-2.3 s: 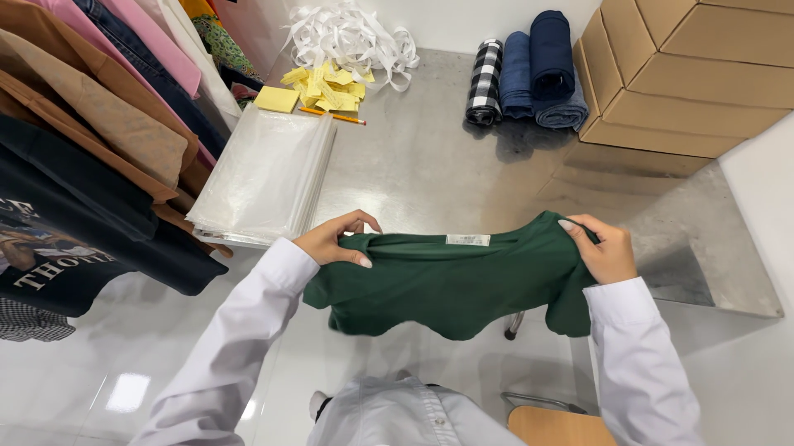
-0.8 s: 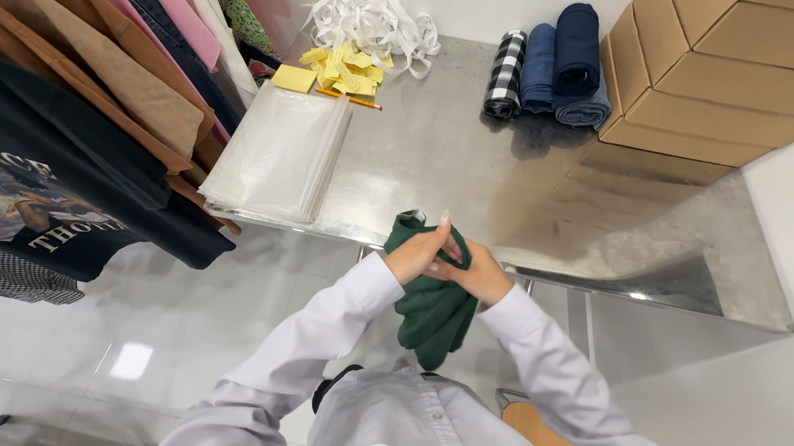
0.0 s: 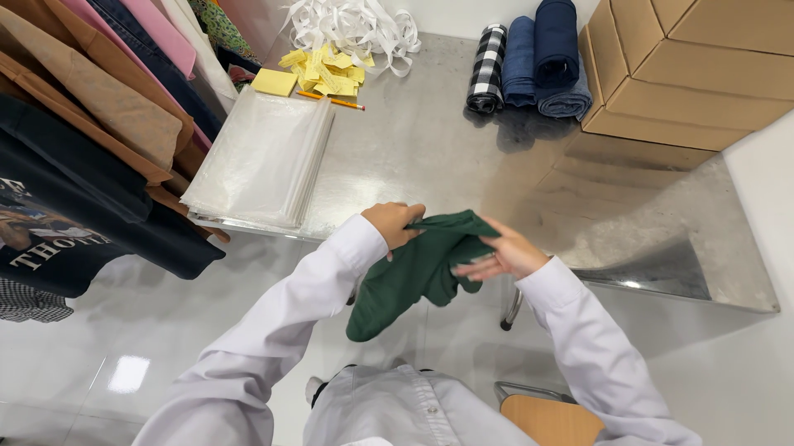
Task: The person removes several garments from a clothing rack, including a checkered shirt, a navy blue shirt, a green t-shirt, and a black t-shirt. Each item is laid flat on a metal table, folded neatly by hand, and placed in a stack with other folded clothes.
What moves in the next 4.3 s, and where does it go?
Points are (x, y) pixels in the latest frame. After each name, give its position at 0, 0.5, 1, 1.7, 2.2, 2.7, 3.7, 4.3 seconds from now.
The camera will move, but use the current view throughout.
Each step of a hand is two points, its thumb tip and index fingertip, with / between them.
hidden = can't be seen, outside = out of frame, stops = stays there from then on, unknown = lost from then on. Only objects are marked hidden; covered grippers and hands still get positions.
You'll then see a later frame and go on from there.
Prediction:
green t-shirt: (419, 265) (415, 228) (418, 199) (419, 196) (413, 205) (406, 206) (405, 216) (406, 217)
left hand: (418, 236)/(422, 220) (398, 177)/(400, 160) (406, 121)/(415, 106) (399, 141)/(396, 136) (400, 148)/(413, 135) (405, 154)/(393, 163) (400, 173)/(393, 165) (405, 163)/(408, 142)
right hand: (479, 237)/(471, 216) (458, 177)/(445, 172) (449, 118)/(452, 101) (453, 141)/(450, 130) (455, 154)/(451, 139) (445, 147)/(444, 159) (441, 179)/(438, 173) (439, 168)/(435, 148)

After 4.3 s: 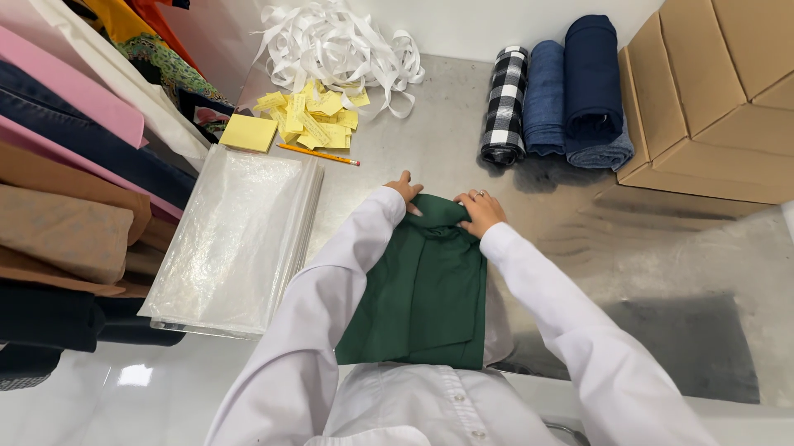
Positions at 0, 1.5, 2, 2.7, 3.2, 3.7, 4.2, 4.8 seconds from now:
green t-shirt: (422, 282) (427, 292) (431, 298) (431, 276) (435, 277) (428, 253) (425, 200) (441, 123)
left hand: (419, 217)/(421, 191) (411, 251)/(428, 225) (419, 262)/(421, 227) (419, 258)/(421, 224) (418, 282)/(416, 253) (411, 238)/(421, 230) (442, 225)/(420, 223) (438, 143)/(421, 135)
right hand: (459, 226)/(455, 202) (456, 271)/(452, 227) (455, 273)/(443, 247) (450, 268)/(443, 246) (445, 268)/(445, 246) (442, 270)/(449, 238) (430, 235)/(452, 215) (461, 199)/(471, 177)

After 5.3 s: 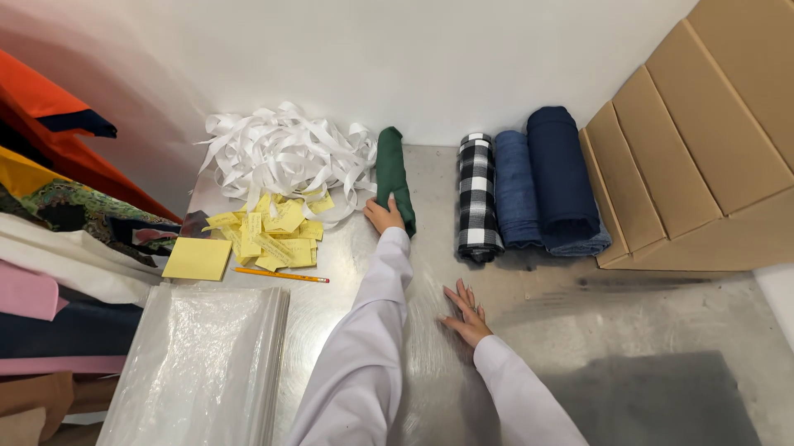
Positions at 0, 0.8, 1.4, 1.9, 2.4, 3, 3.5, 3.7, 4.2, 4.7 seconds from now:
left hand: (393, 194)/(375, 196) (368, 357)/(370, 348) (368, 429)/(360, 421) outside outside outside unknown
right hand: (438, 316)/(442, 286) (443, 322)/(443, 302) (505, 435)/(506, 410) outside outside outside outside outside outside outside

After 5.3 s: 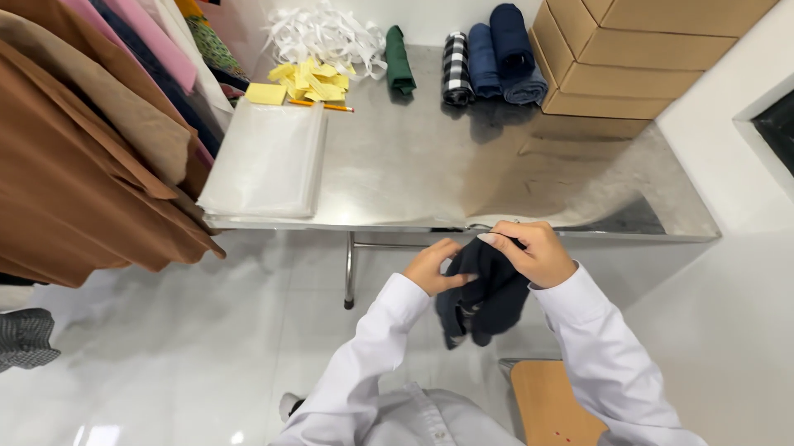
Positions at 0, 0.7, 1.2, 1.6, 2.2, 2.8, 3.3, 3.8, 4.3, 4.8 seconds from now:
black printed t-shirt: (484, 291) (468, 311) (436, 279) (453, 303) (446, 296) (442, 286) (440, 307) (447, 320) (434, 264) (435, 241)
left hand: (471, 280)/(465, 255) (487, 259)/(487, 246) (402, 292)/(392, 263) (367, 291)/(363, 270) (359, 263)/(348, 259) (465, 229)/(453, 229) (474, 275)/(482, 280) (455, 285)/(439, 283) (401, 258)/(395, 246) (396, 205)/(398, 198)
right hand: (489, 232)/(494, 249) (513, 287)/(512, 249) (517, 226)/(515, 225) (570, 267)/(567, 259) (567, 281)/(556, 280) (464, 224)/(454, 237) (456, 297)/(463, 281) (497, 282)/(485, 252) (502, 244)/(498, 238) (506, 204)/(495, 185)

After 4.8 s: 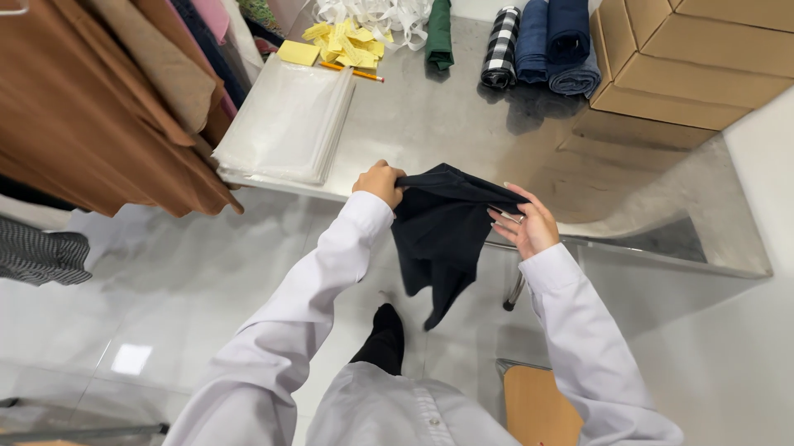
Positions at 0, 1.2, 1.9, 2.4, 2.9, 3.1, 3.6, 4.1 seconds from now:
black printed t-shirt: (444, 233) (439, 174) (437, 179) (438, 194) (436, 185) (439, 189) (437, 187) (433, 190)
left hand: (402, 190)/(405, 183) (412, 130)/(412, 116) (404, 139)/(409, 112) (403, 144)/(412, 135) (401, 160)/(408, 148) (409, 160)/(411, 148) (415, 148)/(418, 122) (416, 149)/(426, 141)
right hand: (519, 206)/(511, 184) (475, 134)/(469, 115) (475, 127)/(474, 130) (473, 148)/(468, 133) (468, 143)/(470, 139) (475, 143)/(474, 133) (466, 156)/(466, 139) (462, 163)/(457, 143)

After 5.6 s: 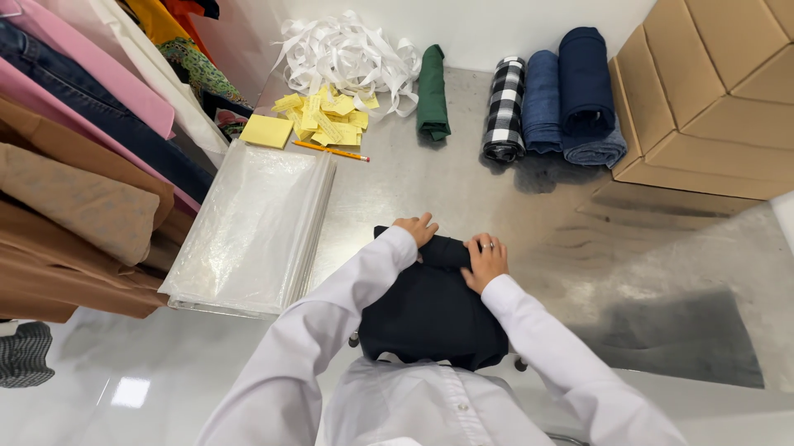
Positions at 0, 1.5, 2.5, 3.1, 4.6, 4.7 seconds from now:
black printed t-shirt: (432, 297) (440, 299) (442, 292) (434, 296) (435, 275) (435, 276)
left hand: (413, 258)/(431, 231) (410, 271)/(410, 254) (404, 254)/(390, 234) (432, 276)/(431, 245) (439, 212)/(429, 194) (443, 210)/(433, 194)
right hand: (465, 269)/(466, 246) (474, 335)/(479, 309) (452, 278)/(454, 242) (446, 279)/(449, 240) (461, 212)/(448, 193) (466, 214)/(452, 193)

